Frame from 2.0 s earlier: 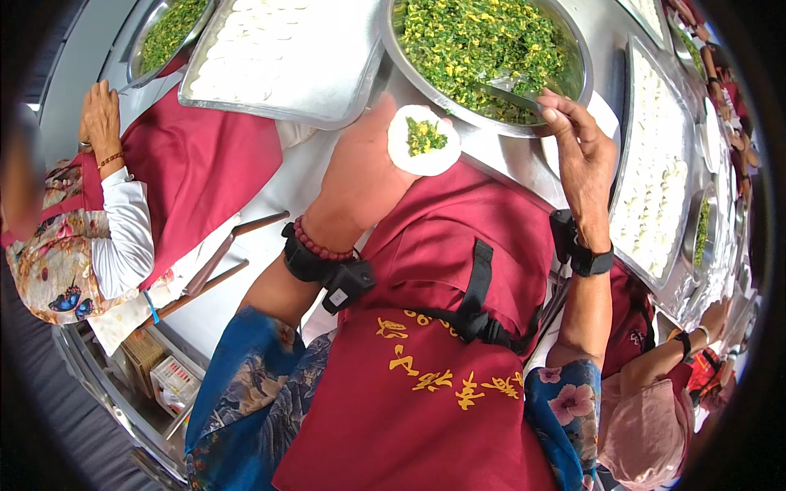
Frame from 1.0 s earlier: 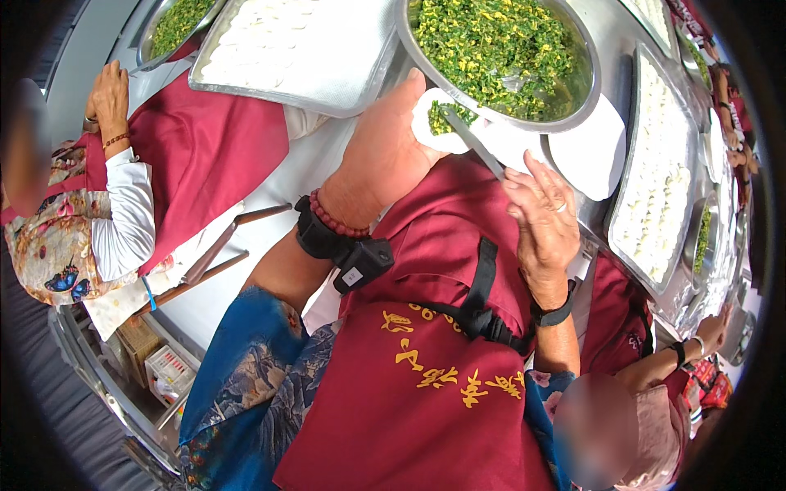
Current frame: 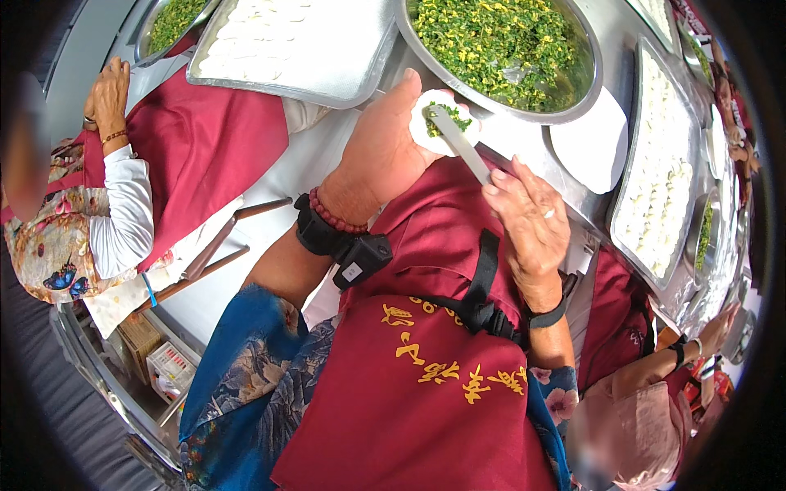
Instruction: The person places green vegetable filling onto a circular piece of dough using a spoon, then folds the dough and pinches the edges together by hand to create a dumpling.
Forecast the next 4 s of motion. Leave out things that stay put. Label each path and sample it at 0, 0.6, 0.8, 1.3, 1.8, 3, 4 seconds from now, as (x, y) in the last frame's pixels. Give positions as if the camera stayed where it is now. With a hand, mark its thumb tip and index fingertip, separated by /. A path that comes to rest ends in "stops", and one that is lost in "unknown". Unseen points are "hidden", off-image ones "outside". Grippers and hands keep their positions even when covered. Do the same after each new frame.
round dumpling wrapper with green filling: (445, 122) (456, 141) (477, 155) (492, 159) (497, 157) (509, 187) (523, 185)
flat metal filling spoon: (462, 145) (534, 99) (523, 85) (527, 87) stops
left hand: (408, 75)/(456, 90) (440, 103)/(465, 116) (452, 104)/(492, 128) (464, 101)/(508, 127) (478, 105)/(511, 130) (534, 216)/(538, 188) (529, 198)/(543, 167)
right hand: (496, 207)/(493, 193) (550, 132)/(558, 121) (521, 121)/(541, 102) (540, 138)/(554, 109) (537, 169)/(551, 144) (522, 193)/(522, 187) (558, 189)/(546, 177)

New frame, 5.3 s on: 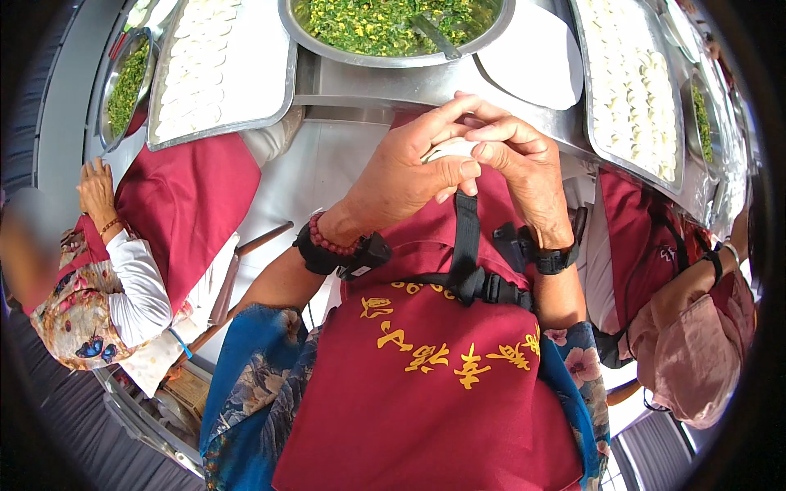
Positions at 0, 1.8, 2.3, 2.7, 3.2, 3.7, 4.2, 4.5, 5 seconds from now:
round dumpling wrapper with green filling: (452, 151) (449, 154) (450, 143) (450, 144) (454, 143) (461, 138) (465, 141) (472, 153) (474, 162)
left hand: (475, 160)/(476, 99) (422, 86)/(482, 125) (444, 111)/(480, 121) (441, 106)/(483, 119) (446, 109)/(480, 121) (442, 107)/(479, 118) (448, 117)/(480, 125) (455, 124)/(485, 133) (433, 101)/(483, 123)
right hand: (476, 151)/(470, 133) (461, 161)/(456, 138) (464, 148)/(467, 133) (464, 147)/(469, 130) (465, 149)/(467, 139) (467, 144)/(470, 128) (469, 145)/(470, 136) stops

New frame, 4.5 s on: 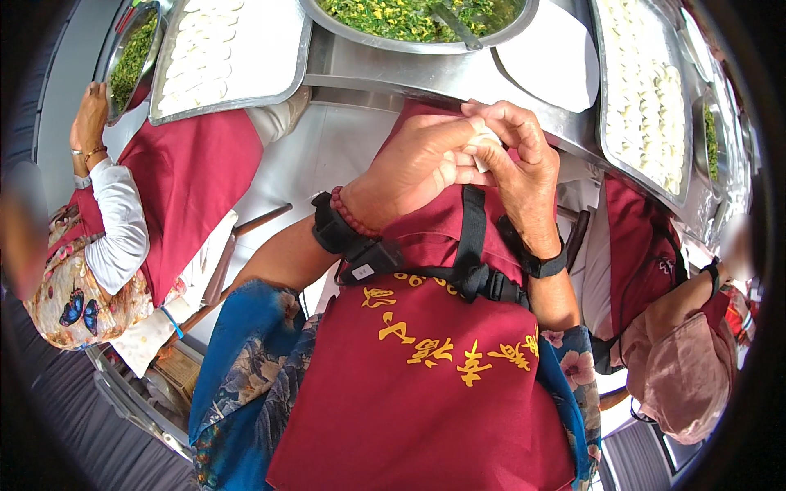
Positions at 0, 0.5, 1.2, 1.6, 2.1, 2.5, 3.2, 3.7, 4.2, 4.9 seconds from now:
round dumpling wrapper with green filling: (485, 145) (487, 154) (490, 147) (485, 122) (487, 130) (483, 138) (480, 131) (481, 140) (477, 150) (493, 151)
left hand: (470, 114)/(500, 126) (449, 89)/(498, 116) (444, 82)/(502, 115) (435, 79)/(500, 105) (444, 85)/(495, 109) (468, 110)/(498, 112) (460, 99)/(497, 99) (464, 108)/(498, 110) (463, 87)/(506, 116) (478, 83)/(517, 120)
right hand: (477, 140)/(480, 116) (479, 141)/(475, 133) (488, 136)/(479, 125) (489, 130)/(483, 114) (489, 134)/(483, 117) (493, 135)/(485, 121) (490, 138)/(489, 98) (488, 143)/(481, 128) (476, 158)/(473, 153) (488, 163)/(482, 148)

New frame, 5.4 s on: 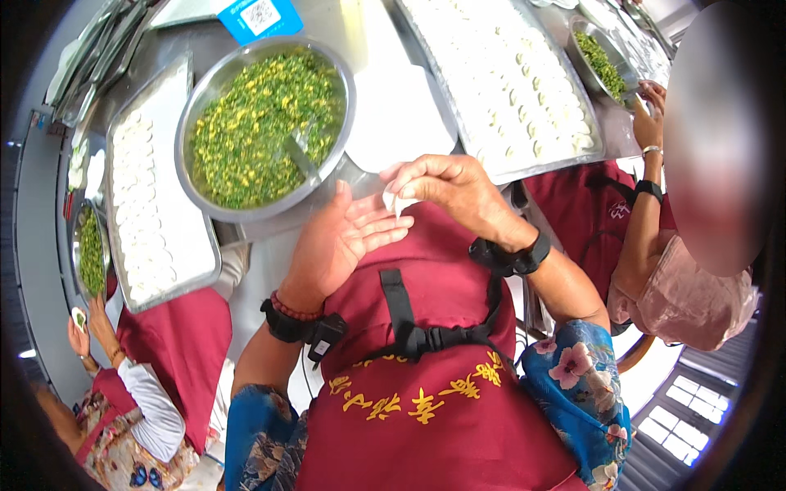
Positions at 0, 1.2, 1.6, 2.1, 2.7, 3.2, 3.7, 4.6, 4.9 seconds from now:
round dumpling wrapper with green filling: (398, 199) (500, 30) hidden hidden hidden hidden hidden hidden hidden
plain round dumpling wrapper: hidden (416, 145) (416, 145) hidden hidden (411, 123) (369, 206) (298, 259) (302, 257)
left hand: (337, 180)/(389, 197) (340, 199)/(357, 204) (340, 195)/(360, 199) (350, 166)/(362, 166) (341, 188)/(358, 188) (338, 190)/(367, 192) (335, 200)/(371, 183) (282, 253)/(292, 228) (287, 247)/(298, 232)
right hand: (409, 185)/(396, 184) (500, 28)/(494, 27) (514, 25)/(508, 11) (395, 131)/(396, 98) (369, 130)/(368, 117) (435, 107)/(415, 97) (378, 180)/(358, 183) (345, 203)/(347, 207) (348, 200)/(353, 216)

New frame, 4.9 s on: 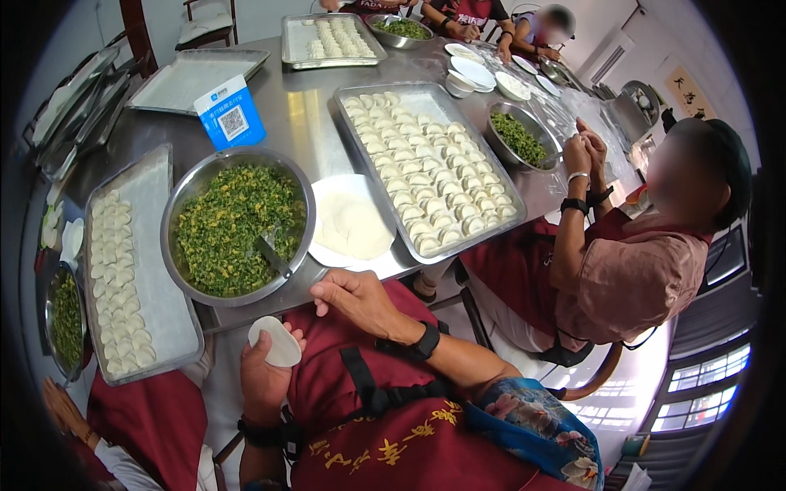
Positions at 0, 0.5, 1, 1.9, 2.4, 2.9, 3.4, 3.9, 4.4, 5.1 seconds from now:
plain round dumpling wrapper: (275, 341) (281, 348) hidden hidden hidden (281, 327) (296, 332) (300, 331) (300, 341) (297, 349)
left hand: (262, 332)/(270, 320) (267, 332)/(278, 318) (274, 333)/(287, 321) (282, 325)/(297, 316) (276, 328)/(293, 318) (274, 330)/(292, 320) (280, 333)/(298, 323) (284, 330)/(298, 320) (290, 332)/(299, 325) (284, 333)/(292, 332)
right hand: (314, 288)/(318, 302) (315, 359)/(312, 337) outside (187, 438)/(203, 422) unknown

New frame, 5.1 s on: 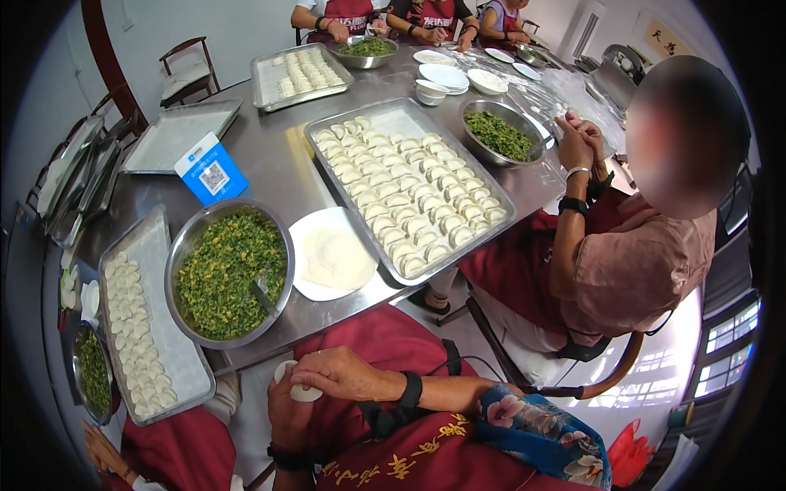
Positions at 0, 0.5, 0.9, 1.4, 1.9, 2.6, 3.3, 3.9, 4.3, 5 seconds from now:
flat metal filling spoon: (263, 298) (263, 298) (263, 298) (263, 298) (263, 298) (264, 298) (238, 231) (273, 248) (265, 256) (255, 252)
plain round dumpling wrapper: (298, 381) (301, 380) (302, 378) (302, 380) (287, 375) (266, 378) (280, 373) (277, 371) (259, 372) (232, 352)
left hand: (287, 367)/(295, 364) (298, 372)/(295, 360) (299, 370)/(297, 359) (292, 369)/(299, 362) (272, 374)/(286, 357) (236, 373)/(263, 356) (251, 366)/(276, 352) (249, 365)/(274, 351) (226, 368)/(255, 351) (202, 348)/(227, 326)
right hand: (300, 378)/(298, 375) (300, 374)/(301, 373) (304, 371)/(306, 368) (304, 366)/(305, 368) (321, 348)/(315, 353) (283, 323)/(268, 300) (247, 232)/(241, 223) (280, 233)/(277, 229) (249, 251)/(256, 252) (248, 234)/(250, 241)

